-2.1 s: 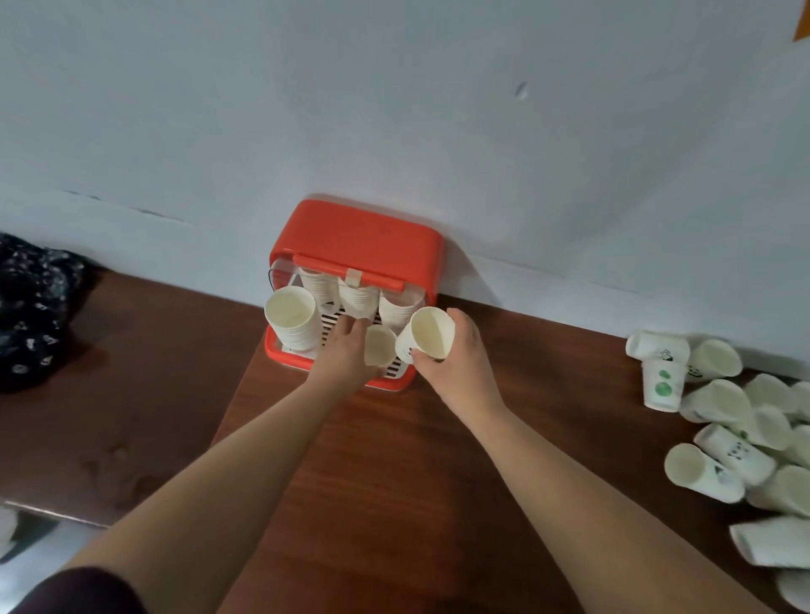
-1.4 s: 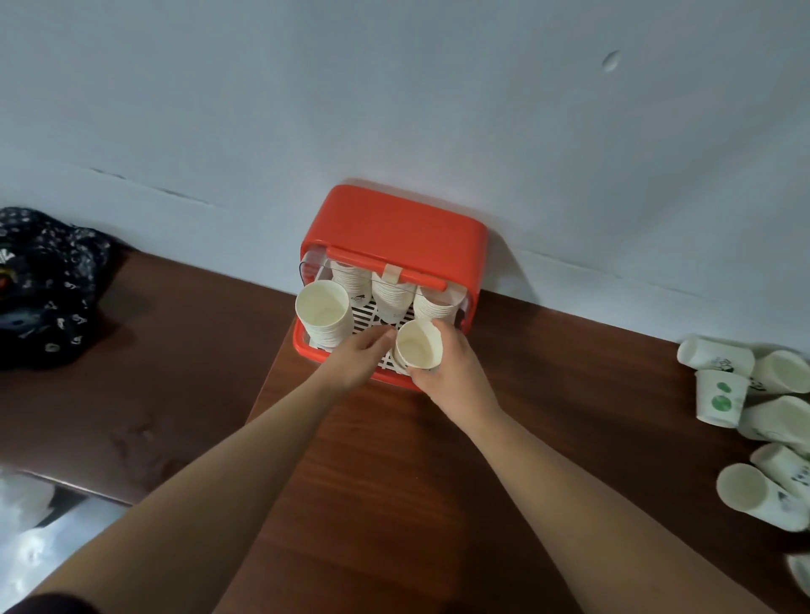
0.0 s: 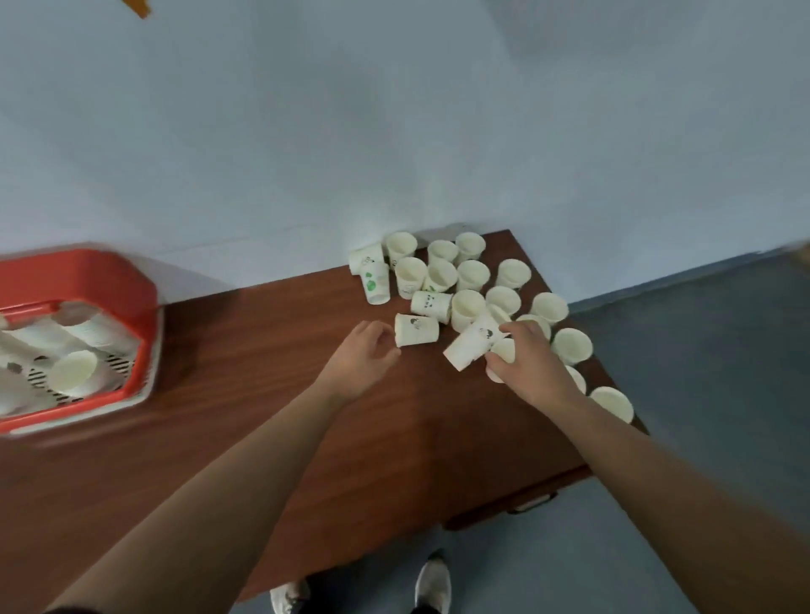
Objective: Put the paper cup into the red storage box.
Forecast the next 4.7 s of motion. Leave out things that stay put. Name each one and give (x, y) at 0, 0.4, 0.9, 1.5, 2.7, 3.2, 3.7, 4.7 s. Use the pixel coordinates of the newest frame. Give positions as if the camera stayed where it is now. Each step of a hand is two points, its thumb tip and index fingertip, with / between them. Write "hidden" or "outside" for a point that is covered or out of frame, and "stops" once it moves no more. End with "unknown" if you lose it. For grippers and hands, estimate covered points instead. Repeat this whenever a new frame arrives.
white paper cup: (501, 357) (501, 357) (507, 359) (483, 363) (18, 359) (73, 366) (50, 376) hidden
white paper cup: (573, 380) (573, 380) (570, 385) (543, 379) (58, 341) (62, 339) (35, 355) (31, 371)
left hand: (399, 349)/(394, 334) (519, 391)/(506, 355) (517, 380)/(510, 350) (500, 372)/(492, 358) (28, 367)/outside (89, 381)/(63, 348) (23, 363)/(51, 357) (106, 400)/(106, 391)
right hand: (490, 357)/(501, 330) (586, 423)/(610, 395) (552, 398)/(582, 377) (531, 391)/(560, 360) (64, 365)/(82, 310) (69, 362)/(88, 315) (41, 375)/(63, 329) (215, 374)/(241, 345)

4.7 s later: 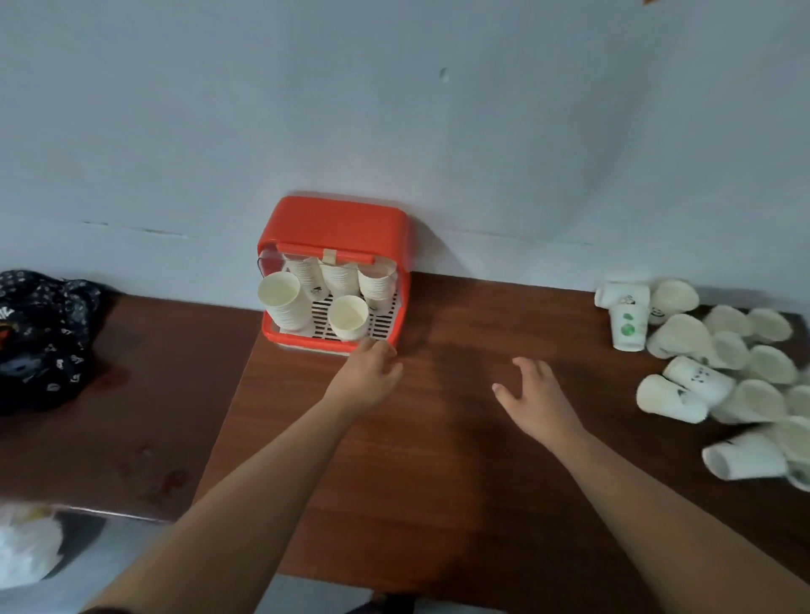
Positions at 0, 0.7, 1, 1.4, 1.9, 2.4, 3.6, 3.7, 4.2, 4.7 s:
white paper cup: outside outside outside outside outside outside (348, 305) (352, 309) (345, 315) hidden
white paper cup: outside outside outside outside outside outside (407, 305) (402, 302) (360, 294) (351, 311)
left hand: (399, 368)/(392, 356) outside outside outside outside outside (358, 319)/(337, 279) (362, 326)/(346, 285) (340, 311)/(336, 299) (341, 323)/(343, 300)
right hand: (495, 383)/(516, 359) outside outside outside outside outside (400, 324)/(428, 277) (394, 321)/(421, 275) (353, 317)/(372, 274) (349, 331)/(360, 295)

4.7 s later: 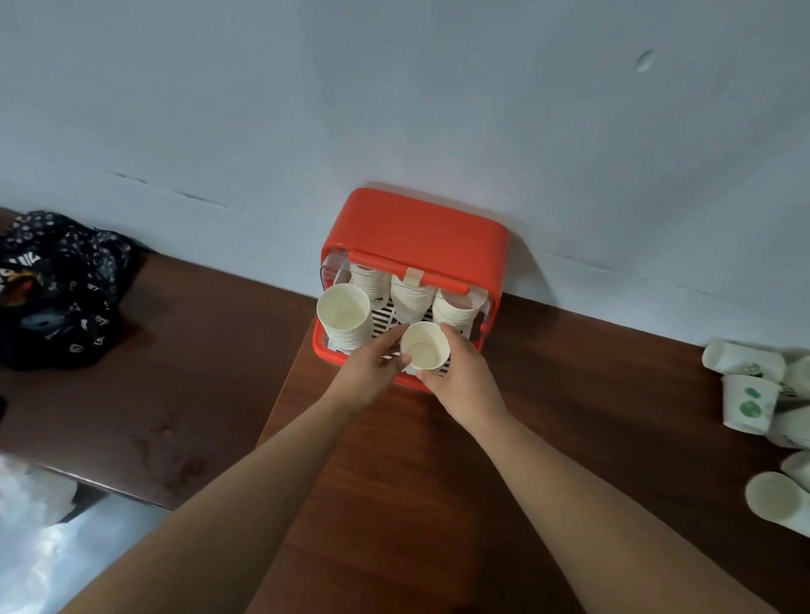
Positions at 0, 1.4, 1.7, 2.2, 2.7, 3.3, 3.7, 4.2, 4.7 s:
white paper cup: (424, 347) hidden hidden (449, 357) (449, 357) hidden hidden hidden hidden
paper cup with cartoon figure: (777, 500) (793, 510) (785, 495) (763, 464) (646, 427) (413, 329) (425, 343) hidden hidden
white paper cup with small dark print: hidden outside outside outside (755, 480) (538, 388) (500, 350) (431, 345) (426, 346)
left hand: (408, 356)/(412, 327) outside outside/(797, 484) outside/(768, 444) (718, 452)/(636, 393) (443, 354)/(410, 299) (440, 375)/(428, 313) (423, 353)/(426, 327) (491, 411)/(491, 407)
right hand: (417, 370)/(434, 325) outside outside outside outside (559, 392)/(575, 369) (504, 362)/(530, 330) (422, 372)/(438, 314) (559, 418)/(568, 384)

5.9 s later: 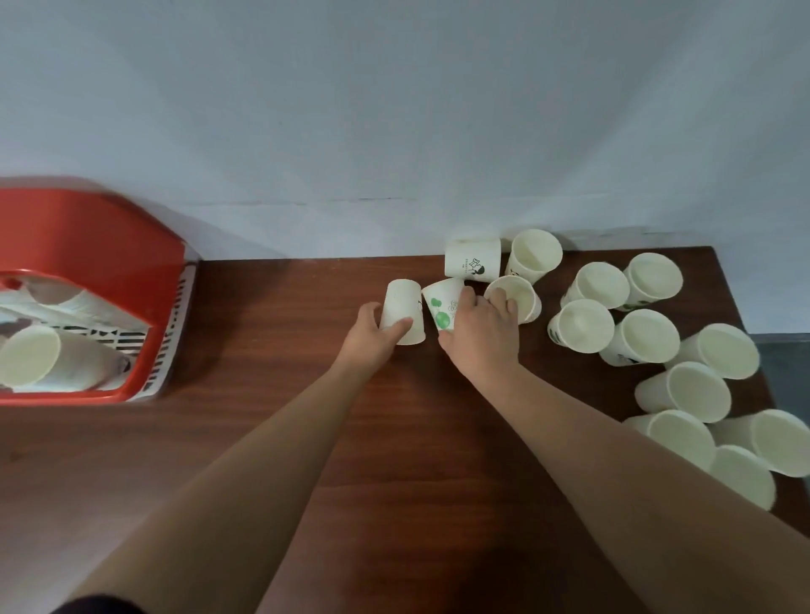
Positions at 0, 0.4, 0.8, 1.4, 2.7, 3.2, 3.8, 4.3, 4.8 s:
paper cup with panda print: (402, 311) (348, 312) (215, 310) (141, 322) hidden hidden hidden hidden hidden
paper cup with green circles: (444, 305) (396, 317) (238, 311) (73, 345) (32, 355) (25, 356) stops
paper cup with HELLO print: (516, 297) (516, 297) (516, 297) (516, 297) (516, 297) (516, 297) (516, 297) (476, 306) (298, 282)
paper cup with black face print: (533, 254) (533, 254) (533, 254) (533, 254) (533, 254) (533, 254) (533, 254) (531, 254) (436, 286)
left hand: (408, 318)/(378, 302) (335, 333)/(318, 319) (75, 357)/(79, 308) (1, 367)/outside (15, 380)/(10, 325) (50, 387)/(54, 375) (432, 316)/(422, 295) (471, 329)/(453, 294) (299, 305)/(277, 268)
right hand: (446, 334)/(466, 307) (388, 348)/(409, 309) (215, 353)/(257, 295) (22, 397)/(76, 328) (22, 369)/(29, 327) (177, 365)/(209, 329) (523, 330)/(541, 299) (529, 283)/(531, 271) (444, 311)/(445, 307)

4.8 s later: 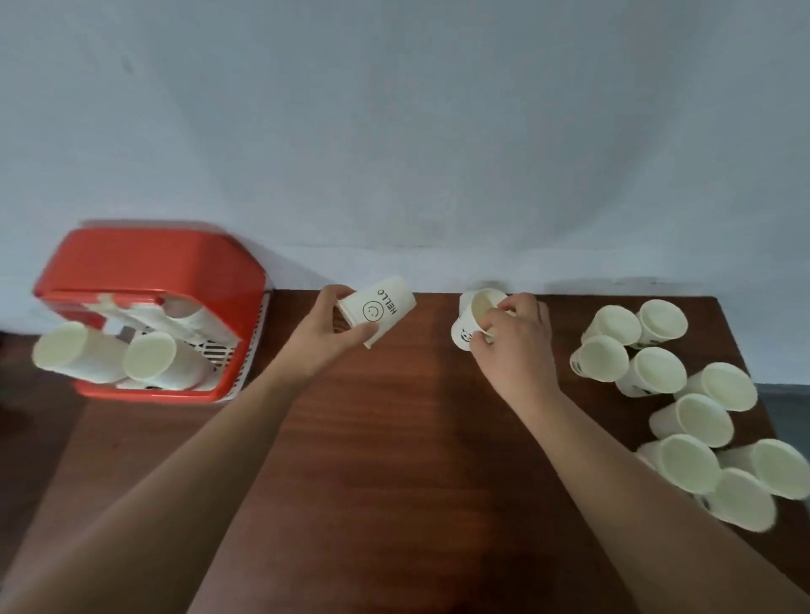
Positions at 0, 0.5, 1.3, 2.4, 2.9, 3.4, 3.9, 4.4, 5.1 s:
paper cup with HELLO print: (377, 309) (92, 360) (92, 357) hidden hidden hidden hidden hidden hidden
paper cup with black face print: (478, 318) (222, 363) (116, 343) (97, 351) (102, 352) (92, 354) stops
paper cup with green leaf print: (738, 499) (738, 499) (738, 499) (738, 499) (738, 499) (738, 499) (738, 499) (738, 499) (731, 532)
left hand: (375, 327)/(357, 298) (95, 380)/(58, 344) (48, 355)/(45, 332) (63, 375)/(29, 336) (64, 382)/(34, 335) (49, 438)/(33, 414) (435, 497)/(426, 468) (671, 519)/(649, 481) (643, 512)/(614, 450)
right hand: (485, 337)/(486, 334) (219, 379)/(229, 363) (114, 357)/(128, 309) (94, 376)/(118, 319) (101, 382)/(128, 321) (172, 416)/(212, 374) (569, 541)/(594, 500) (803, 601)/outside (740, 558)/(743, 549)

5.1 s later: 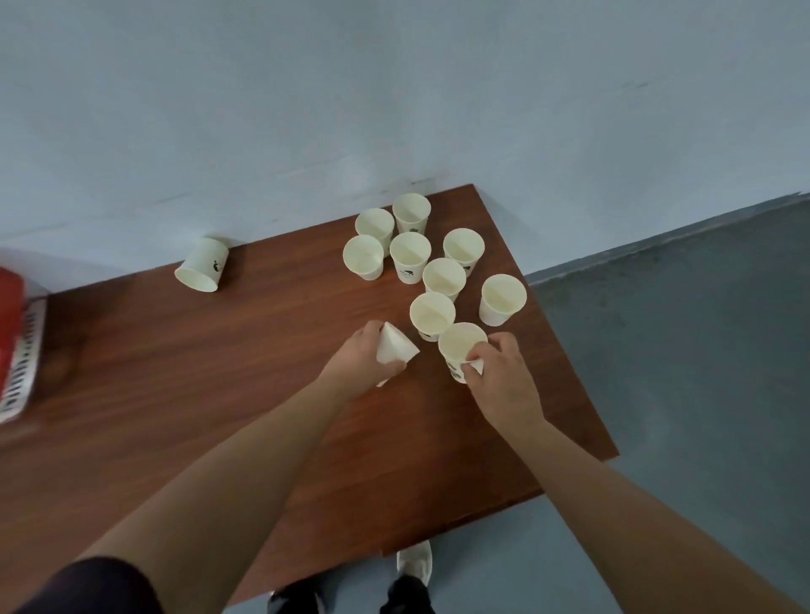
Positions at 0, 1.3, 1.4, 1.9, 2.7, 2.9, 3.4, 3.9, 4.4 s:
white paper cup with black drawing: (394, 348) outside outside outside outside outside hidden hidden hidden
paper cup with green leaf print: (462, 351) outside outside outside outside outside outside outside outside
left hand: (403, 363)/(382, 325) outside outside outside outside outside outside outside (126, 269)/(130, 259)
right hand: (468, 366)/(472, 360) outside outside outside outside outside outside (16, 366)/(50, 332) (172, 251)/(196, 244)

